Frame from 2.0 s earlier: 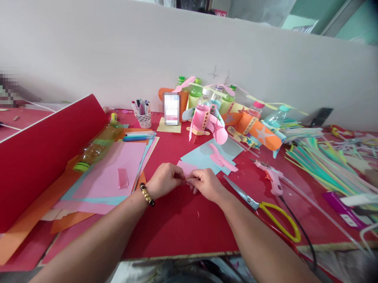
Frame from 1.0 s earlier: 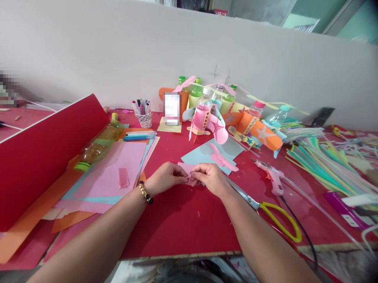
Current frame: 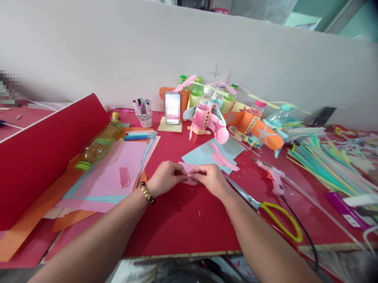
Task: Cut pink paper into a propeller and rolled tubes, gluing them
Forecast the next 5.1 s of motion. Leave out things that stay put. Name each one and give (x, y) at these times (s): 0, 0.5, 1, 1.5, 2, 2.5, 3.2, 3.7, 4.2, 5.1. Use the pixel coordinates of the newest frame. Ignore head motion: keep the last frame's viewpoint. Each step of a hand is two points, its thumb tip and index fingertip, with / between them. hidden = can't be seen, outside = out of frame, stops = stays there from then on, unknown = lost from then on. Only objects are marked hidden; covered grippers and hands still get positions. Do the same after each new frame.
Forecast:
rolled pink paper tube: (189, 175) (190, 175) (190, 174) (191, 173) (191, 173) (185, 158) (191, 167) (193, 180) stops
small pink paper square: (188, 170) (188, 170) (188, 170) (188, 170) (188, 170) (184, 175) (195, 157) stops
left hand: (188, 177)/(184, 181) (189, 176)/(187, 181) (189, 173)/(186, 180) (189, 172)/(186, 180) (188, 175)/(188, 176) (184, 164)/(182, 166) (191, 171)/(189, 174) (194, 196)/(198, 160) (193, 199)/(200, 167) (196, 199)/(201, 166)
right hand: (190, 176)/(190, 177) (193, 175)/(194, 178) (195, 172)/(196, 174) (195, 172)/(196, 175) (193, 172)/(195, 176) (192, 174)/(191, 171) (198, 163)/(195, 165) (197, 167)/(198, 171) (197, 169)/(198, 173) (198, 170)/(196, 173)

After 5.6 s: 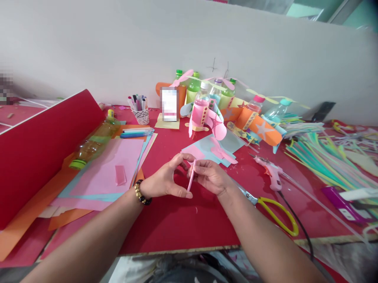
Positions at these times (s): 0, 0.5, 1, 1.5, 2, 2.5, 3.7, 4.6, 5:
rolled pink paper tube: (191, 177) (191, 179) (189, 184) (185, 186) stops
left hand: (192, 197)/(197, 162) (189, 191)/(193, 163) (182, 189)/(191, 191) (179, 202)/(189, 199) stops
right hand: (195, 168)/(194, 172) (190, 173)/(193, 176) (187, 177)/(191, 182) (185, 180)/(187, 185) (190, 178)/(187, 180) (187, 181)/(182, 182) (194, 183)/(193, 187) (195, 185)/(193, 188) (191, 183)/(187, 187)

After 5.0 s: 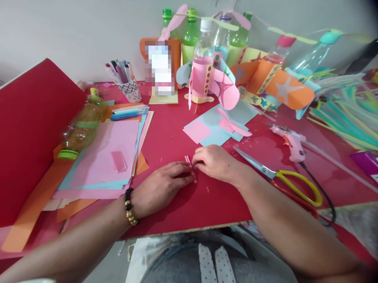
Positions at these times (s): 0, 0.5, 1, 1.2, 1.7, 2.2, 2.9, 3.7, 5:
pink hot glue gun: (293, 139) (293, 139) (293, 139) (293, 139) (293, 138) (300, 147) (247, 165) (221, 163) (216, 161)
right hand: (198, 163)/(194, 167) (204, 166)/(199, 169) (211, 197)/(203, 197) (259, 240)/(252, 243) (292, 150)/(298, 155) (304, 170)/(303, 173) (246, 184)/(239, 183) (218, 181)/(215, 177) (213, 178)/(207, 161)

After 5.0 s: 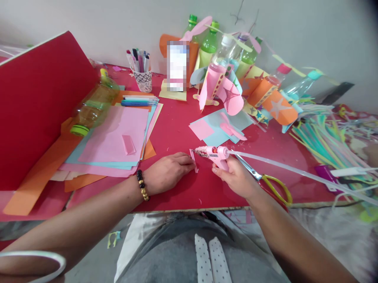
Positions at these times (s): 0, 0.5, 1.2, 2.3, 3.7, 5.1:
pink hot glue gun: (217, 156) (218, 159) (221, 165) (232, 175) (235, 174) (241, 177)
right hand: (215, 168)/(210, 155) (216, 171)/(211, 160) (219, 178)/(213, 162) (232, 190)/(225, 181) (245, 184)/(243, 179) (207, 162)/(205, 163)

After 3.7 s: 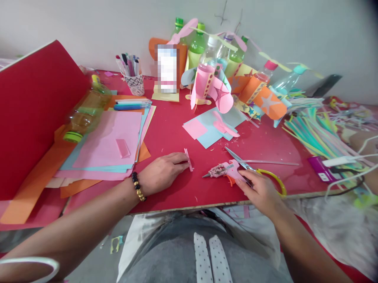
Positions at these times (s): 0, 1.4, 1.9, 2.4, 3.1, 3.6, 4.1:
right hand: (239, 180)/(237, 175) (200, 160)/(199, 162) (266, 159)/(269, 160) unknown

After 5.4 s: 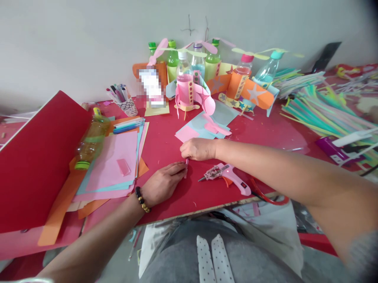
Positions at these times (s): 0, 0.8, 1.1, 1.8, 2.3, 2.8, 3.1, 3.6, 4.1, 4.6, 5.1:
rolled pink paper tube: (187, 167) (186, 166) (186, 165) (187, 165) (187, 165) (187, 164) (186, 162) (186, 158) stops
left hand: (181, 178)/(190, 174) (184, 177)/(189, 171) (183, 172)/(187, 171) (186, 175)/(189, 178) (183, 174)/(188, 171) (183, 168)/(185, 166) (183, 165)/(184, 165) (186, 160)/(182, 163) (181, 158)/(182, 163) (180, 159)/(178, 166) (181, 161)/(175, 169)
right hand: (186, 157)/(191, 161) (188, 158)/(190, 161) (189, 158)/(191, 161) (192, 158)/(195, 162) (191, 157)/(191, 160) (194, 159)/(190, 163) (189, 161)/(190, 164) (190, 157)/(192, 159) (186, 156)/(186, 160) (187, 156)/(189, 159) (191, 158)/(194, 160)

